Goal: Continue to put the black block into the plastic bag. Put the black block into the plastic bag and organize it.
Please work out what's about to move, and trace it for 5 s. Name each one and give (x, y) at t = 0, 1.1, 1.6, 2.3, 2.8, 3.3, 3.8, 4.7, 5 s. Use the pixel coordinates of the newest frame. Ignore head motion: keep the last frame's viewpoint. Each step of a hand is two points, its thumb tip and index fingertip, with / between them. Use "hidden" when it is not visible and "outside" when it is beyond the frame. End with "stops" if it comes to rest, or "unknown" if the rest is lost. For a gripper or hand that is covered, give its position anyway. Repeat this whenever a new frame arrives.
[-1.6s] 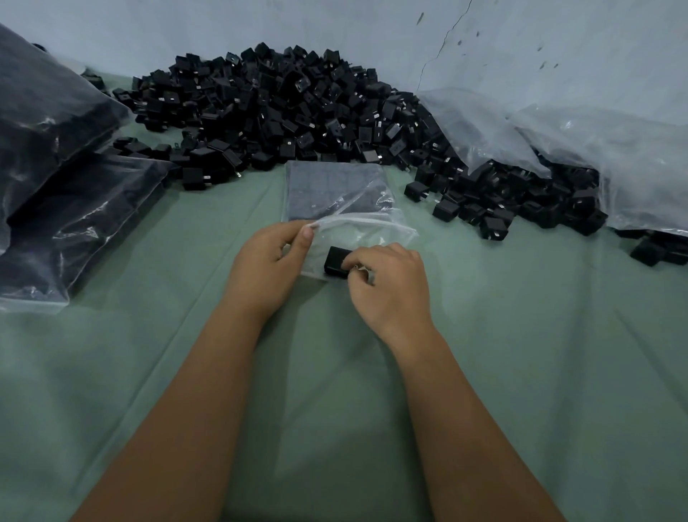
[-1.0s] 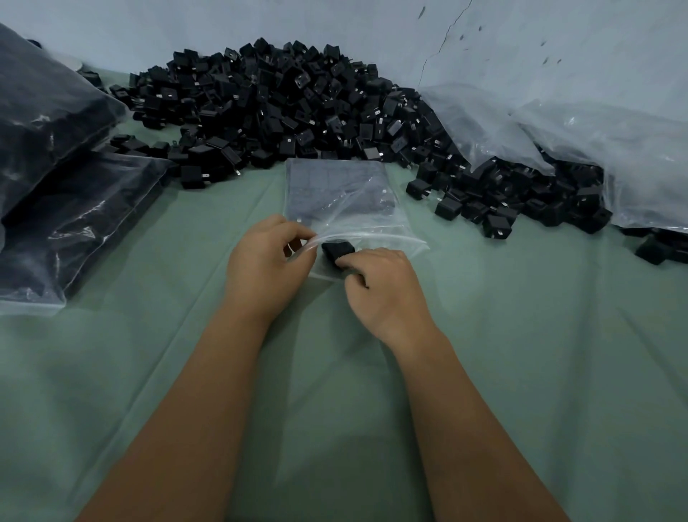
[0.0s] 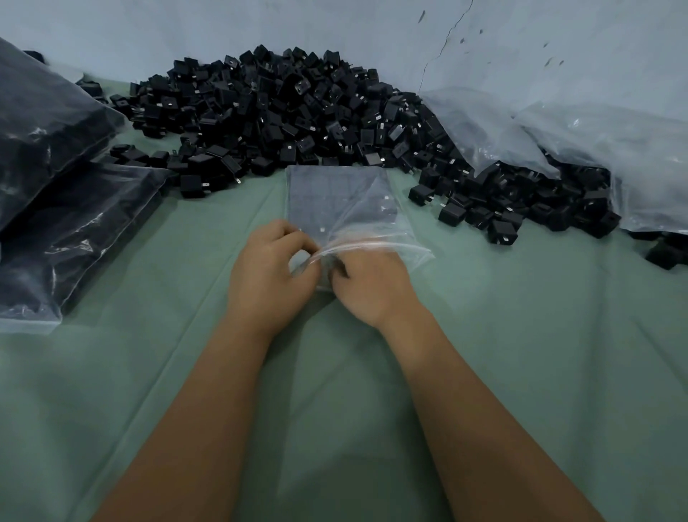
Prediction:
black plug block: (502, 231) (442, 208) (349, 259) (356, 258) (346, 250) hidden hidden hidden hidden
black plug block: (451, 213) (451, 213) (451, 213) (451, 213) (451, 213) (451, 213) (428, 203) (372, 263) (384, 268)
left hand: (314, 258)/(314, 257) (324, 262)/(322, 264) (318, 239)/(328, 239) (324, 246)/(334, 248) (326, 252)/(338, 254) (326, 256)/(329, 266) (329, 266)/(334, 263) (332, 241)/(335, 237) (343, 250)/(344, 247)
right hand: (335, 262)/(336, 273) (432, 220)/(453, 198) (343, 270)/(350, 245) (358, 272)/(352, 272) (340, 260)/(341, 272) (394, 228)/(385, 238) (422, 226)/(418, 207) (357, 289)/(351, 261) (372, 285)/(375, 272)

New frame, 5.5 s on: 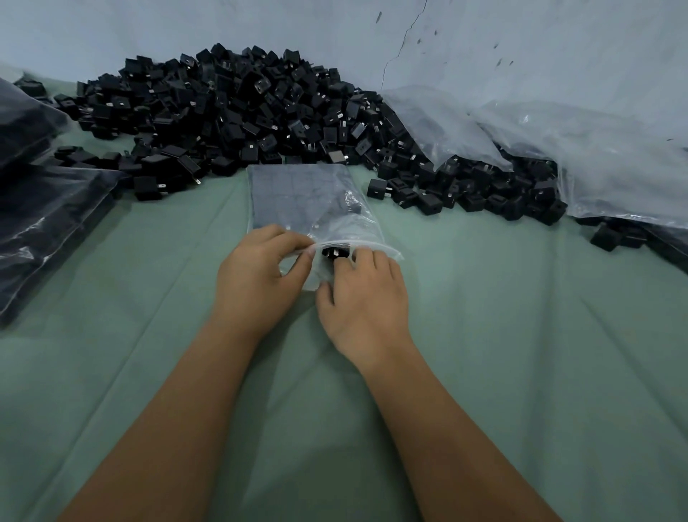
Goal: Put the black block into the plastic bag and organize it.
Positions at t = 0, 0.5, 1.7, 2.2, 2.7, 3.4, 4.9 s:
black plug block: (429, 202) (429, 202) (421, 202) (406, 221) (396, 229) (337, 259) hidden
left hand: (307, 247)/(310, 246) (311, 252)/(312, 246) (313, 261)/(315, 263) (313, 263)/(313, 266) (306, 249)/(310, 252) (301, 237)/(304, 236) (313, 247)/(313, 246)
right hand: (329, 276)/(341, 270) (318, 271)/(336, 258) (409, 215)/(410, 193) (408, 229)/(413, 213) (384, 236)/(400, 228) (326, 281)/(335, 282) (323, 251)/(328, 263)

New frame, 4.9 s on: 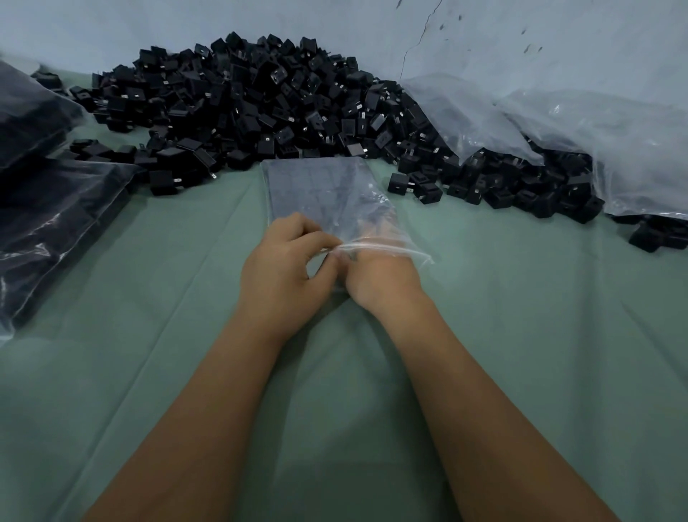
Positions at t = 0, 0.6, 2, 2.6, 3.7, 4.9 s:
black plug block: (428, 193) (426, 188) (326, 267) (318, 273) (293, 262) hidden
left hand: (336, 246)/(336, 245) (331, 269)/(343, 249) (306, 232)/(319, 226) (258, 247)/(262, 228) (261, 245)/(260, 228) (316, 256)/(317, 227)
right hand: (344, 250)/(349, 262) (422, 192)/(414, 170) (327, 275)/(324, 254) (306, 285)/(300, 276) (286, 277)/(277, 273) (438, 174)/(455, 164)

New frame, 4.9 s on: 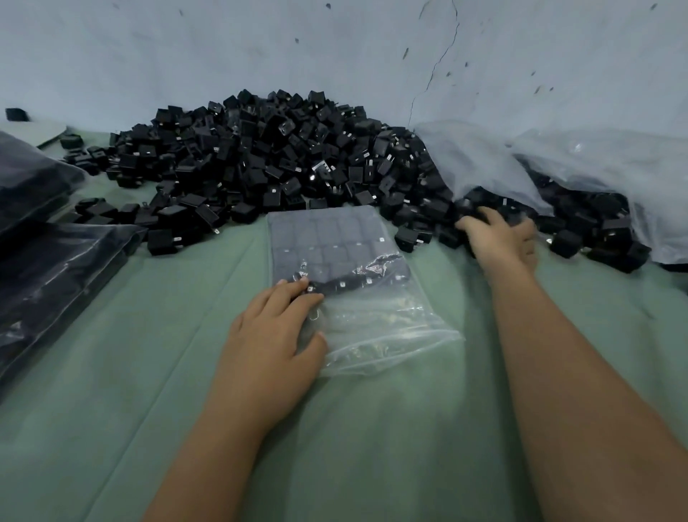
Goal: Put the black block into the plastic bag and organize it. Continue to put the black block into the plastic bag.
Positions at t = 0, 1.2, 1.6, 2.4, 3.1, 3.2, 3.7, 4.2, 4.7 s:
black plug block: (473, 219) (336, 342) (334, 347) (320, 325) (320, 325) (320, 325) (320, 325) (320, 325) hidden
black plug block: hidden (505, 324) (505, 324) (505, 324) (429, 315) (364, 348) (360, 346) (352, 319) hidden
left hand: (320, 327)/(322, 289) (303, 306)/(315, 286) (298, 295)/(319, 277) (297, 333)/(315, 304) (326, 313)/(335, 311) (320, 300)/(314, 326) (310, 289)/(314, 262) (295, 278)/(296, 257) (322, 327)/(339, 285)
right hand: (456, 221)/(473, 209) (335, 330)/(350, 329) (345, 347)/(321, 339) (357, 331)/(349, 343) (420, 305)/(435, 289) (363, 338)/(367, 329) (387, 340)/(371, 328) (352, 344)/(344, 312) (410, 311)/(394, 312)

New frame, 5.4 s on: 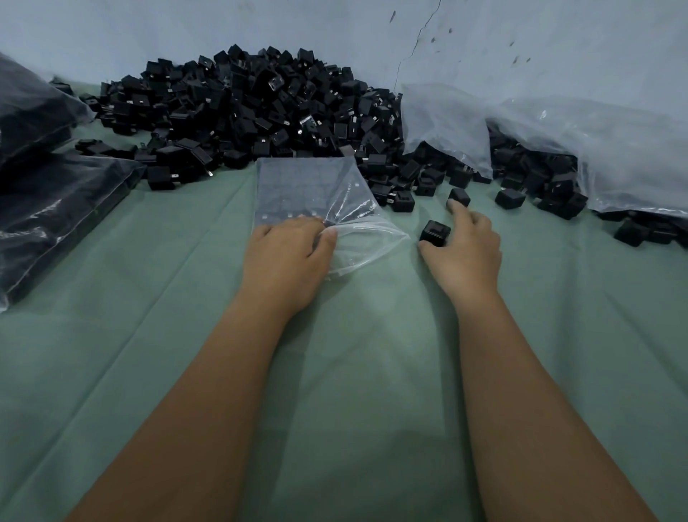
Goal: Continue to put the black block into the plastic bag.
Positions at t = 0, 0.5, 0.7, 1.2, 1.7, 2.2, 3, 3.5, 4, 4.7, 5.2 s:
black plug block: (435, 234) (381, 214) (347, 255) (341, 247) (341, 251) (339, 244) (344, 230) hidden hidden hidden hidden
black plug block: (459, 199) (459, 199) (459, 199) (459, 199) (459, 199) (459, 199) (459, 199) (459, 199) (453, 201) (414, 234) (356, 249)
left hand: (327, 225)/(326, 237) (320, 219)/(321, 247) (314, 214)/(320, 235) (311, 215)/(316, 239) (318, 252)/(329, 212) (317, 224)/(328, 210) (314, 213)/(320, 202) (318, 241)/(325, 236) (319, 247)/(329, 232) (327, 227)/(333, 217) (323, 214)/(331, 202)
right hand: (424, 237)/(448, 202) (365, 216)/(377, 193) (324, 251)/(329, 227) (333, 256)/(352, 243) (356, 249)/(358, 246) (350, 256)/(355, 263) (367, 256)/(348, 235) (368, 231)/(362, 241) (441, 209)/(443, 190) (387, 228)/(399, 225) (350, 254)/(365, 239)

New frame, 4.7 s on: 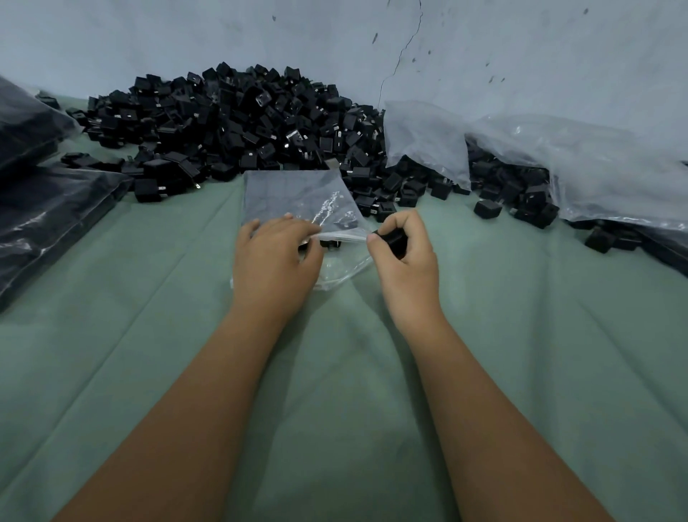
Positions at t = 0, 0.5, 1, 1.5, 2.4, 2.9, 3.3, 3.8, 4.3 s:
black plug block: (393, 242) (339, 258) (354, 255) (358, 253) hidden hidden hidden hidden hidden
black plug block: (384, 212) (384, 212) (384, 212) (384, 212) (384, 212) (392, 214) (307, 248) (289, 273) (261, 276)
left hand: (311, 237)/(317, 227) (307, 224)/(315, 213) (319, 264)/(333, 244) (320, 264)/(333, 243) (319, 259)/(331, 253) (320, 257)/(330, 252) (283, 253)/(287, 241) (267, 244)/(277, 241) (217, 255)/(227, 247)
right hand: (368, 237)/(379, 234) (334, 263)/(348, 248) (348, 255)/(366, 233) (377, 251)/(383, 255) (398, 208)/(392, 210) (375, 219)/(391, 203) (292, 250)/(301, 240) (284, 279)/(283, 259) (285, 290)/(260, 274)

